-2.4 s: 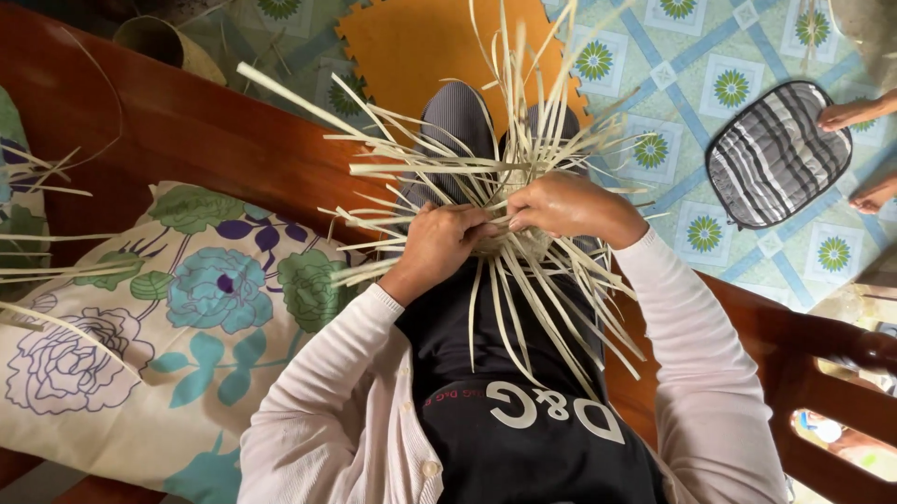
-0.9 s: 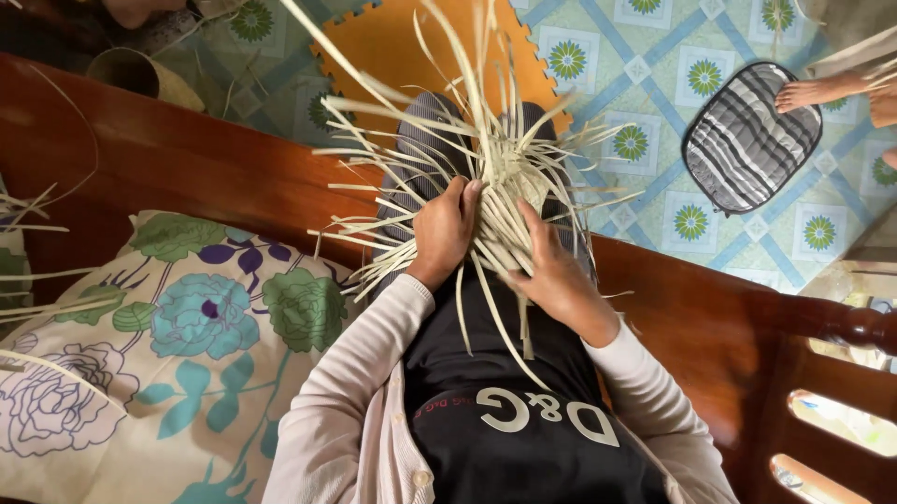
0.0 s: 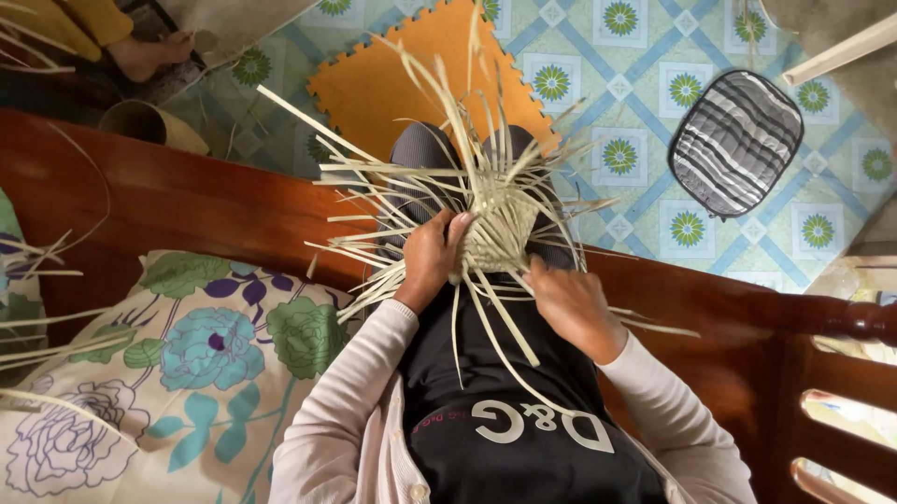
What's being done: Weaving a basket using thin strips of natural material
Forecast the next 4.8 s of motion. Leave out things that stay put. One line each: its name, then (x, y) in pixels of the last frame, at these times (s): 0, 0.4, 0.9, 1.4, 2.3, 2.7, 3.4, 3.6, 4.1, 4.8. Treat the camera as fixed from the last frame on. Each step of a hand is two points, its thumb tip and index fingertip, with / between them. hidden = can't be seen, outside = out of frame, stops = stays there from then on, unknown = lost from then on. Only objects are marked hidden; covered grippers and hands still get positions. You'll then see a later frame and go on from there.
partly woven straw basket: (496, 224) (505, 217) (497, 202) (509, 139) (503, 230) (503, 231) (496, 220) (485, 222) (484, 219) (510, 227)
left hand: (468, 214)/(460, 225) (508, 202)/(480, 237) (502, 179)/(481, 210) (509, 116)/(488, 161) (497, 274)/(493, 266) (453, 248)/(482, 249) (502, 274)/(503, 266) (497, 274)/(497, 269) (496, 273)/(488, 271) (501, 271)/(496, 267)
right hand: (531, 281)/(534, 267) (538, 285)/(548, 274) (459, 284)/(492, 193) (493, 202)/(560, 144) (706, 243)/(707, 244) (544, 246)/(548, 243) (516, 235)/(502, 238) (494, 234)/(494, 242) (473, 213)/(479, 226) (518, 192)/(516, 188)

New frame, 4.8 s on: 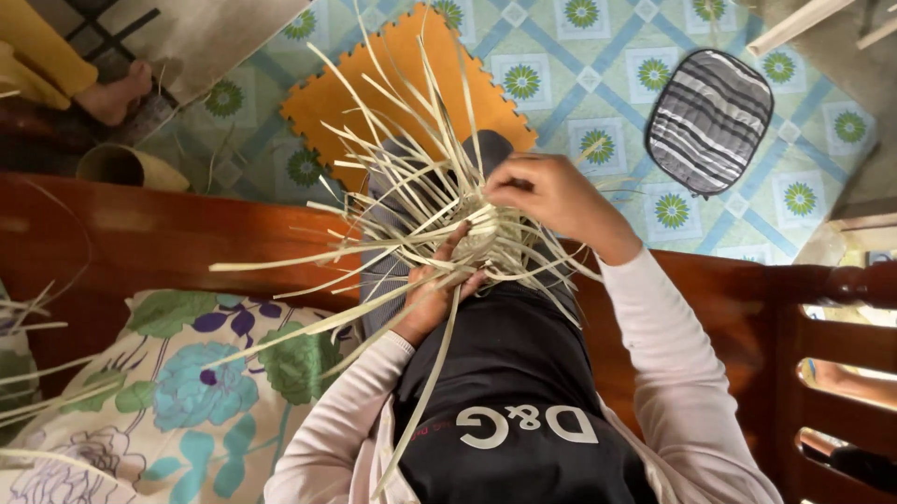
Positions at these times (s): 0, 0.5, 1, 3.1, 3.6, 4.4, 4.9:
left hand: (481, 274)/(477, 271) (482, 265)/(482, 257) (482, 260)/(476, 258) (484, 237)/(477, 219) (482, 235)/(471, 233) (482, 244)/(474, 274) (493, 236)/(479, 270)
right hand: (484, 197)/(483, 193) (505, 271)/(506, 198) (500, 289)/(500, 210) (522, 283)/(500, 224) (539, 97)/(483, 111) (499, 248)/(495, 239) (496, 227)/(495, 227)

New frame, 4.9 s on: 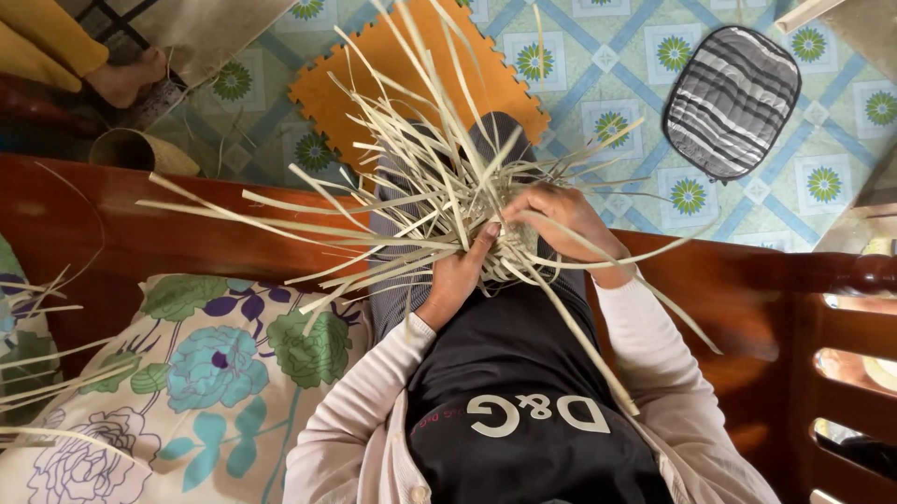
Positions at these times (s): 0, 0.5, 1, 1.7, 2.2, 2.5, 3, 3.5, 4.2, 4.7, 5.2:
partly woven straw basket: (498, 228) (494, 222) (502, 228) (500, 220) (502, 217) (494, 214) (488, 212) stops
left hand: (505, 225)/(490, 260) (493, 203)/(480, 239) (495, 229)/(481, 235) (500, 221)/(481, 242) (502, 209)/(480, 244) (483, 237)/(464, 270) (471, 231)/(474, 250) (485, 234)/(471, 270) (462, 211)/(468, 252) (456, 243)/(442, 250) (462, 247)/(457, 251)
right hand: (508, 217)/(507, 216) (482, 179)/(489, 166) (477, 197)/(478, 191) (499, 164)/(516, 116) (501, 243)/(503, 238) (504, 244)/(503, 235) (501, 244)/(490, 218) (563, 262)/(560, 251) (472, 279)/(479, 225) (483, 261)/(481, 226) (486, 257)/(485, 221)

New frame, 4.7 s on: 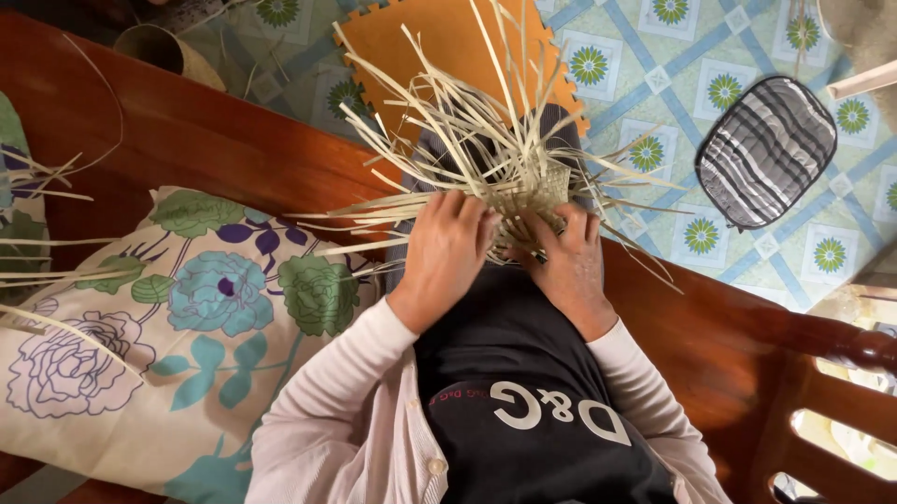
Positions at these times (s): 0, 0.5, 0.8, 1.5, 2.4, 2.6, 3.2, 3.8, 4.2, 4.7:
left hand: (500, 220)/(484, 224) (499, 226)/(491, 230) (492, 230)/(488, 229) (504, 230)/(500, 232) (503, 236)/(501, 239) (509, 237)/(508, 236) (492, 238)/(495, 232) (500, 231)/(499, 238) (510, 236)/(507, 232) (510, 231)/(506, 228)
right hand: (515, 245)/(524, 210) (519, 243)/(531, 206) (520, 245)/(522, 211) (561, 229)/(563, 204) (699, 261)/(697, 236) (555, 243)/(545, 220) (518, 224)/(534, 238) (524, 247)/(520, 241) (514, 225)/(527, 228) (519, 227)/(526, 226)

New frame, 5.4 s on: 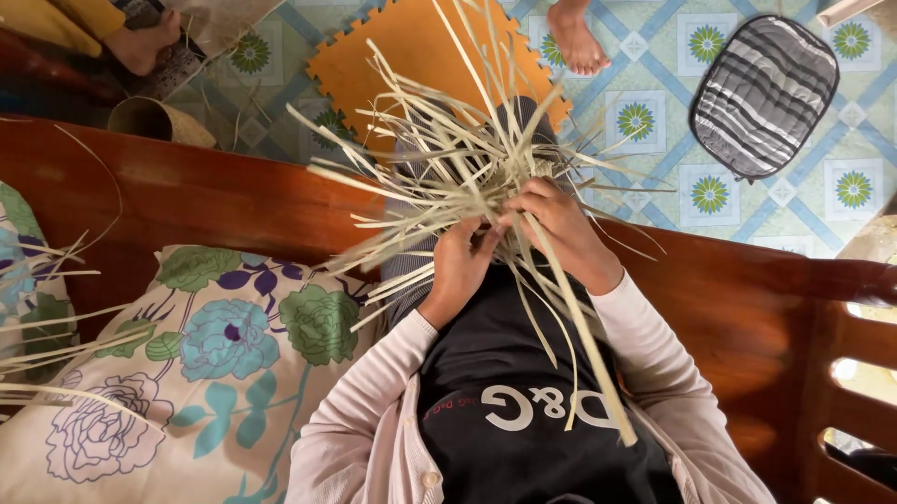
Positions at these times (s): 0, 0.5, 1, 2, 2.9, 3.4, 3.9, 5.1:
left hand: (496, 224)/(493, 228) (507, 219)/(496, 238) (497, 222)/(491, 241) (514, 217)/(497, 252) (519, 212)/(506, 238) (513, 221)/(513, 222) (509, 207)/(506, 231) (405, 252)/(419, 249)
right hand: (506, 215)/(506, 214) (516, 220)/(509, 220) (531, 232)/(525, 234) (528, 226)/(536, 226) (547, 234)/(526, 258) (528, 222)/(527, 207) (517, 247)/(531, 198) (511, 241)/(510, 225)

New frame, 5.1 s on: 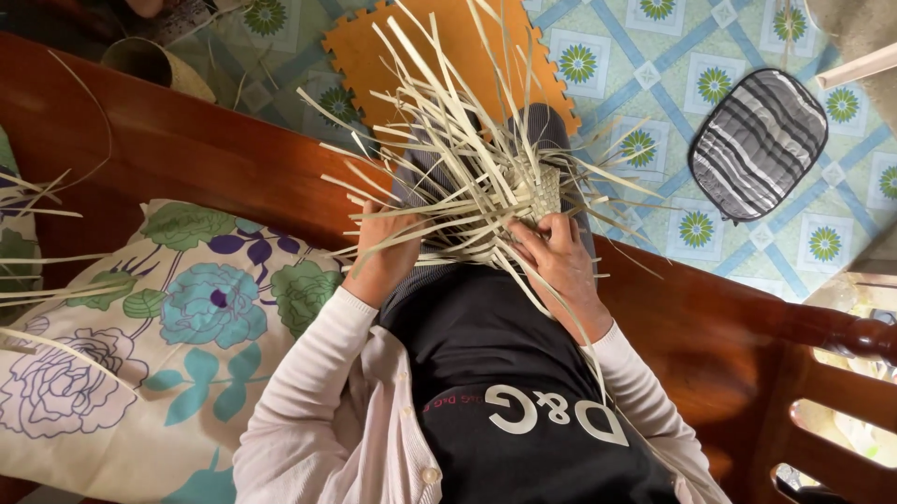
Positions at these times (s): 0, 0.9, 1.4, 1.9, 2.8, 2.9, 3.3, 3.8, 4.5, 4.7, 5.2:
left hand: (409, 239)/(423, 239) (504, 239)/(504, 240) (493, 241)/(496, 242) (497, 239)/(495, 243) (496, 237)/(498, 242) (494, 235)/(496, 238) (498, 239)/(498, 241) (500, 232)/(502, 231) (503, 228)/(502, 223) (503, 219)/(505, 225) (511, 225)/(503, 233)
right hand: (517, 243)/(518, 228) (520, 224)/(525, 219) (537, 201)/(538, 198) (560, 240)/(557, 238) (567, 246)/(563, 213) (548, 252)/(542, 219) (509, 234)/(505, 232) (510, 242)/(507, 237) (504, 227)/(521, 217) (521, 235)/(515, 232) (517, 219)/(522, 213)

